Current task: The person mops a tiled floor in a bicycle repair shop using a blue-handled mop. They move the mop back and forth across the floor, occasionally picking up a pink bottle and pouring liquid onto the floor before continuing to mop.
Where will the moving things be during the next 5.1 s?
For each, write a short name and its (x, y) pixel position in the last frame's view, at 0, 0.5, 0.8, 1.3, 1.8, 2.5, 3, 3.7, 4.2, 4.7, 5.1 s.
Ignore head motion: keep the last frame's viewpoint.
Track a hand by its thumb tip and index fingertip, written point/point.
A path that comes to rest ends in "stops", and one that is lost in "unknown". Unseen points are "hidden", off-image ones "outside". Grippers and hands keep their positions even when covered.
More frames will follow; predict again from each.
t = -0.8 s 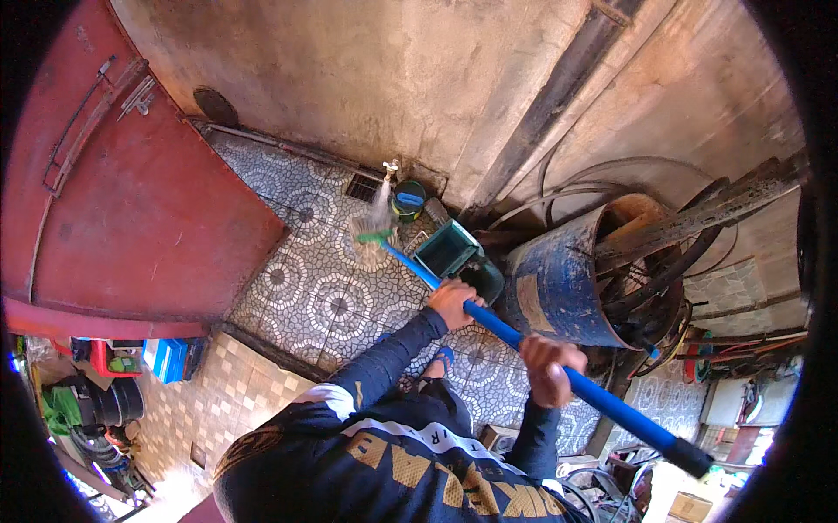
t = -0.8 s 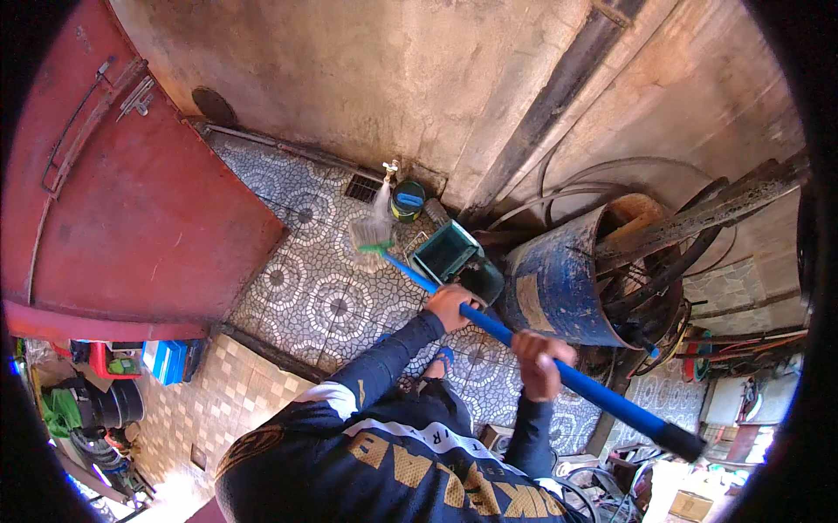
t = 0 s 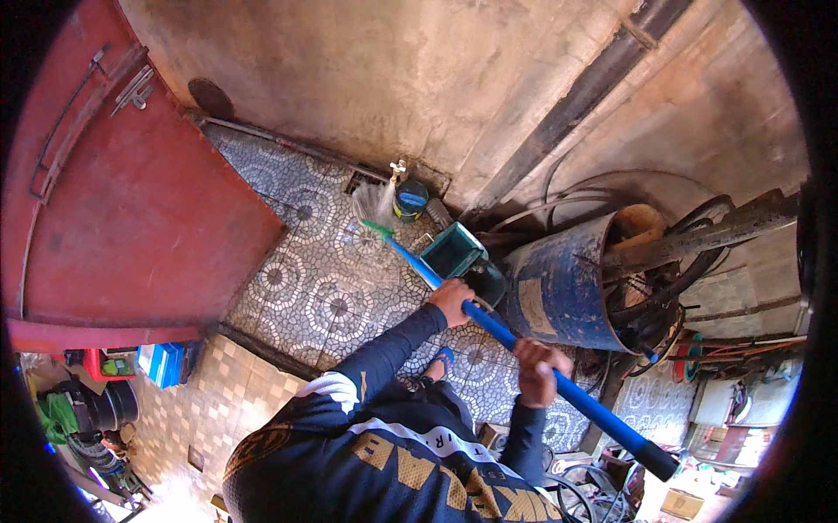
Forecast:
blue-handled string mop: (481, 318) (500, 304) (513, 310) (520, 307) (486, 331) (503, 324) (516, 316) (456, 334) (502, 327) (499, 334) (509, 335)
left hand: (474, 309)/(463, 306) (481, 307)/(477, 291) (502, 314)/(493, 302) (505, 304)/(492, 296) (470, 326)/(465, 316) (497, 314)/(480, 313) (494, 306)/(487, 300) (435, 317)/(435, 308) (488, 322)/(479, 311) (473, 320)/(466, 313) (490, 329)/(484, 319)
right hand: (543, 365)/(538, 373) (614, 368)/(597, 373) (611, 345)/(603, 353) (640, 390)/(626, 396) (551, 349)/(545, 361) (595, 374)/(584, 386) (633, 404)/(615, 409) (514, 427)/(522, 418) (635, 399)/(615, 408) (613, 453)/(601, 445) (631, 405)/(609, 415)

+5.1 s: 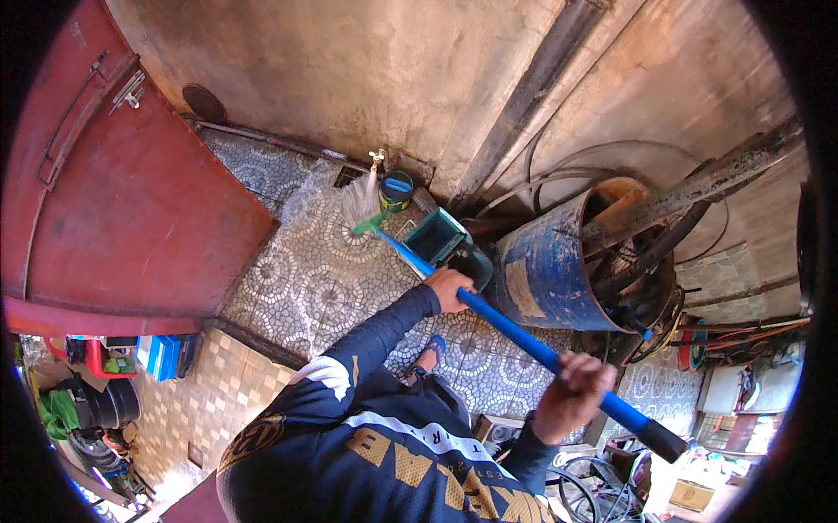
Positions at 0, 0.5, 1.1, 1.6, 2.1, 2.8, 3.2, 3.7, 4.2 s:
blue-handled string mop: (475, 303) (442, 300) (447, 316) (475, 302) (457, 305) (479, 284) (448, 304) (453, 276) (442, 312)
left hand: (465, 305)/(458, 294) (427, 294)/(426, 286) (450, 308)/(434, 303) (457, 298)/(457, 286) (448, 307)/(444, 292) (473, 278)/(460, 273) (440, 304)/(433, 294) (440, 267)/(433, 261) (436, 305)/(429, 297)
right hand: (608, 374)/(584, 386) (532, 411)/(534, 402) (530, 402)/(529, 403) (647, 447)/(627, 443) (592, 377)/(574, 385) (669, 449)/(643, 447) (566, 377)/(546, 373) (595, 450)/(584, 430) (522, 401)/(522, 399)

